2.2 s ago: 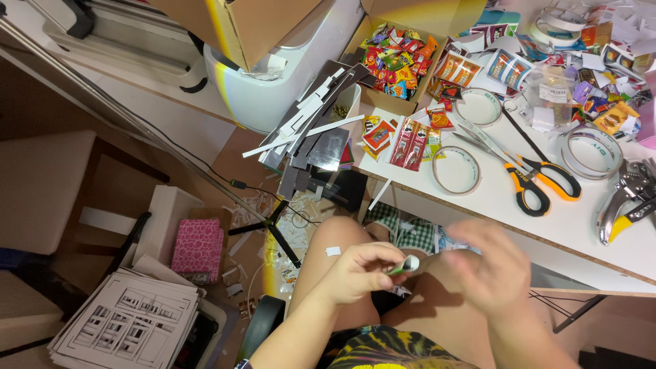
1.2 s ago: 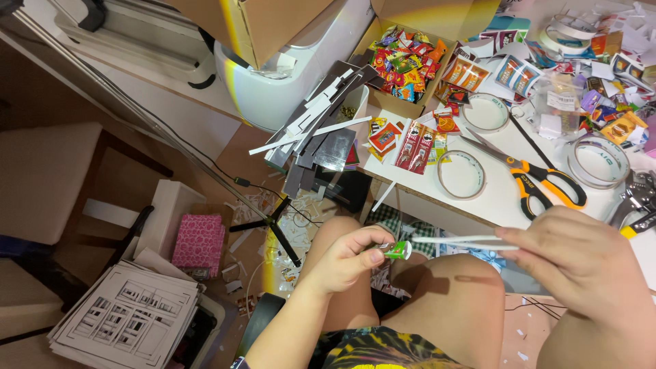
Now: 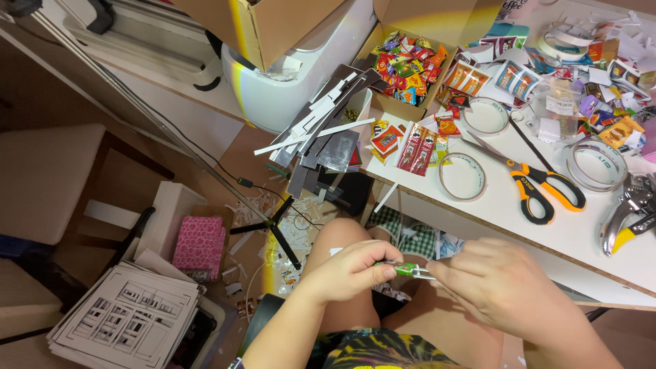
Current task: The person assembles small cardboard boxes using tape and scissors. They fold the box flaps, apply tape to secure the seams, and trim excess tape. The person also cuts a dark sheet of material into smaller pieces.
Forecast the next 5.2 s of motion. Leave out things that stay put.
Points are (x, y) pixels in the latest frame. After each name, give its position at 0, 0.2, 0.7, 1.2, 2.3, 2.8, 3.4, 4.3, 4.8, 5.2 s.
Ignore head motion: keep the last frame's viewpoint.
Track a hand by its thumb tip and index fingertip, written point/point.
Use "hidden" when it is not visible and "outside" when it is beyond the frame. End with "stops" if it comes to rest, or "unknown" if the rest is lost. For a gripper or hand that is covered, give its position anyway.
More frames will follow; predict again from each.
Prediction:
green miniature candy packet: (403, 270) (405, 274) (403, 276) (407, 277) (407, 275) (412, 279) (411, 281) (407, 267) (401, 254) (412, 265)
metal tweezers: (423, 273) (424, 277) (431, 269) (434, 272) (497, 159) stops
left hand: (395, 270)/(398, 267) (396, 276)/(399, 276) (404, 265)/(413, 281) (406, 266)/(406, 289) (400, 266)/(421, 276) (406, 274)/(425, 283) (407, 275)/(424, 281) (400, 257)/(419, 282) (388, 251)/(390, 247) (414, 275)/(407, 258)
right hand: (435, 286)/(430, 270) (429, 284)/(434, 282) (437, 269)/(443, 279) (443, 273)/(432, 274) (465, 217)/(464, 197) (427, 273)/(421, 260) (425, 268)/(421, 269) (421, 231)/(439, 254) (424, 246)/(425, 263) (427, 248)/(434, 275)

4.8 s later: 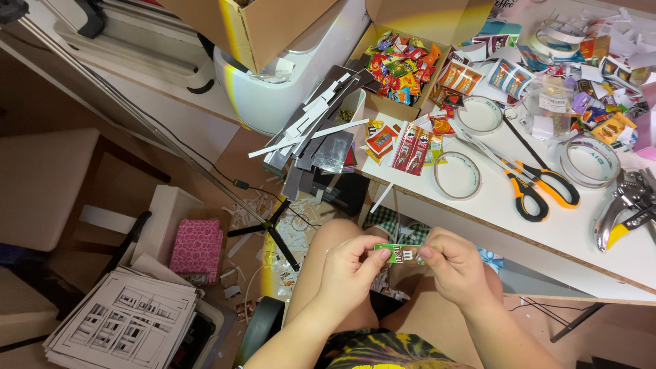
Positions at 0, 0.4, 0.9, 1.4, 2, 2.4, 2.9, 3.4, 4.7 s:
green miniature candy packet: (400, 254) (410, 265) (409, 263) (410, 268) (423, 274) (409, 258) (395, 247) (387, 239) (360, 222)
metal tweezers: (491, 158) (491, 158) (491, 158) (491, 158) (491, 158) (491, 158) (473, 161) (477, 171) (477, 171)
orange and black scissors: (520, 173) (520, 173) (520, 173) (520, 173) (520, 173) (520, 173) (520, 173) (517, 169) (408, 260)
left hand: (387, 251)/(389, 247) (413, 276)/(406, 258) (404, 258)/(415, 276) (410, 281)/(407, 285) (410, 269)/(404, 291) (409, 243)/(412, 265) (400, 239)/(401, 234) (384, 230)/(390, 224) (357, 221)/(361, 209)
right hand: (423, 246)/(424, 263) (425, 248)/(433, 274) (416, 249)/(413, 259) (420, 236)/(435, 259) (432, 238)/(445, 260) (488, 190)/(498, 179) (472, 185)/(476, 177) (533, 205)/(528, 170) (426, 300)/(404, 251)

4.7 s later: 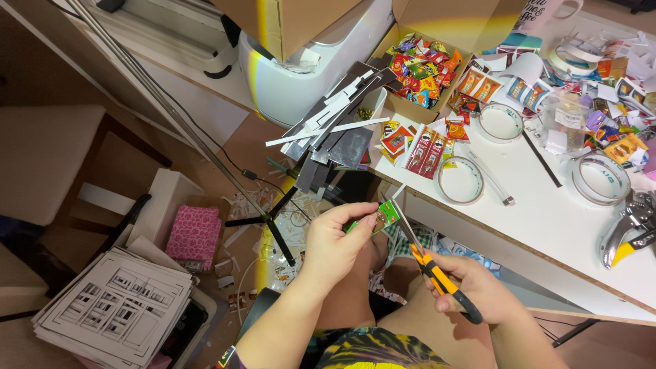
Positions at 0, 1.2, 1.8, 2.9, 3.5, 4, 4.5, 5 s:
green miniature candy packet: (375, 219) (366, 227) (351, 237) (369, 244) (363, 238) (398, 247) (460, 230) (476, 229)
orange and black scissors: (424, 260) (424, 259) (386, 267) (406, 227) (407, 217) (538, 181) (530, 176) (539, 165)
left hand: (373, 219)/(377, 207) (369, 225)/(357, 214) (355, 235)/(343, 222) (374, 254)/(373, 237) (381, 240)/(373, 245) (410, 244)/(396, 247) (445, 205)/(460, 221) (468, 203)/(482, 205)
right hand: (434, 303)/(412, 252) (434, 306)/(402, 247) (378, 302)/(374, 257) (379, 263)/(387, 225) (382, 248)/(388, 219) (533, 221)/(537, 197) (526, 207)/(522, 189) (483, 241)/(478, 220)

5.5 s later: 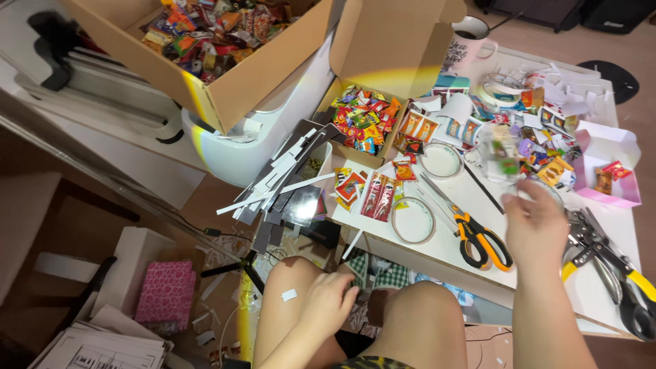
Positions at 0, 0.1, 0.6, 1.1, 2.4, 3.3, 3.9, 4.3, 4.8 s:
thin roll of white tape: (413, 220) (413, 220) (413, 220) (442, 208) (449, 227) (443, 247) (489, 225) (482, 225) (480, 225)
red printed Pringles wrapper: (379, 197) (379, 197) (379, 197) (379, 197) (379, 197) (379, 197) (379, 197) (382, 189) (353, 166)
left hand: (355, 287)/(353, 277) (340, 293)/(338, 286) (322, 303)/(322, 298) (293, 294)/(297, 281) (422, 258)/(409, 229) (408, 241)/(409, 239) (399, 242)/(394, 231) (385, 212)/(376, 194) (355, 194)/(354, 186)
right hand: (510, 197)/(517, 184) (461, 220)/(466, 205) (420, 233)/(422, 224) (435, 232)/(440, 228) (449, 258)/(440, 249) (420, 269)/(421, 235) (446, 226)/(451, 219) (433, 230)/(443, 219) (433, 230)/(441, 219)

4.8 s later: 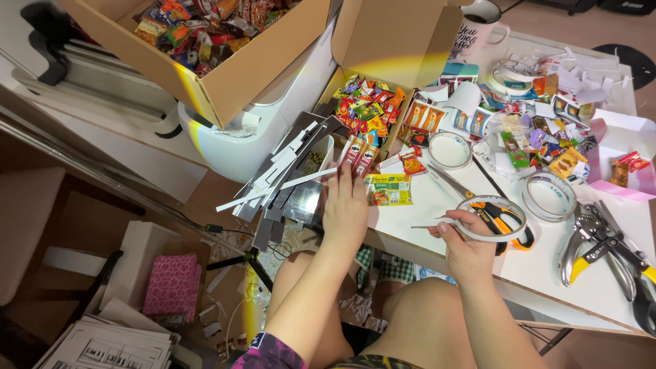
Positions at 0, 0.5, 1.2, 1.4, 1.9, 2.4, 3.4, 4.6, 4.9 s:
thin roll of white tape: (490, 218) (504, 225) (511, 231) (513, 232) (501, 220) (497, 213) (507, 218) (471, 203) (472, 205)
red printed Pringles wrapper: (358, 158) (355, 181) stops
yellow-green paper wrapper with white back: (390, 190) (406, 197) (418, 208) (423, 230) (409, 217) (422, 245) (421, 241) stops
left hand: (360, 187)/(358, 179) (417, 223)/(402, 195) (393, 213)/(393, 209) (407, 233)/(400, 224) (422, 248)/(423, 239) (414, 256)/(417, 260) (403, 234)/(407, 238) (409, 261)/(417, 243) (409, 260)/(418, 244)
right hand: (441, 223)/(449, 212) (449, 224)/(461, 213) (461, 222)/(484, 211) (459, 222)/(484, 210) (454, 217)/(472, 205) (464, 218)/(477, 204) (460, 216)/(479, 206) (424, 220)/(430, 210) (424, 222)/(430, 211)

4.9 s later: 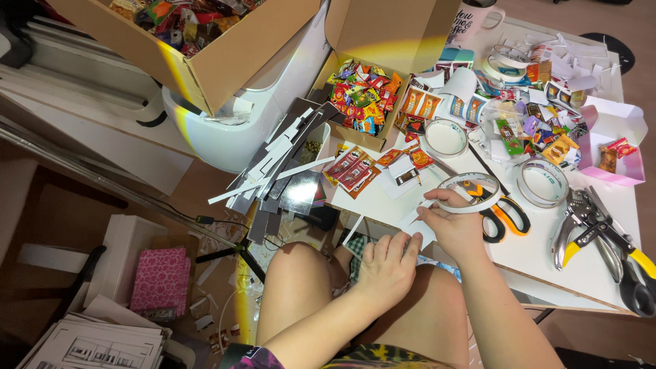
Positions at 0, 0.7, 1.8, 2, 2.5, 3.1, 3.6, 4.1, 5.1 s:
thin roll of white tape: (468, 193) (467, 195) (473, 213) (473, 214) (466, 211) (464, 241) (477, 246) (474, 252) (442, 257)
yellow-green paper wrapper with white back: (419, 229) (419, 230) (426, 237) (426, 238) (427, 238) (411, 260) (420, 259) (416, 281) (384, 258)
left hand: (407, 250)/(417, 234) (403, 246)/(415, 233) (403, 235)/(410, 227) (406, 233)/(411, 228) (410, 234)/(420, 220) (421, 258)/(411, 240) (421, 271)/(428, 257) (426, 264)/(422, 268) (360, 236)/(359, 245)
right hand: (420, 211)/(426, 199) (424, 208)/(425, 204) (432, 217)/(437, 211) (432, 217)/(438, 211) (428, 214)/(437, 207) (413, 247)/(421, 236) (429, 252)/(436, 240) (429, 263)/(431, 253) (402, 275)/(409, 251)

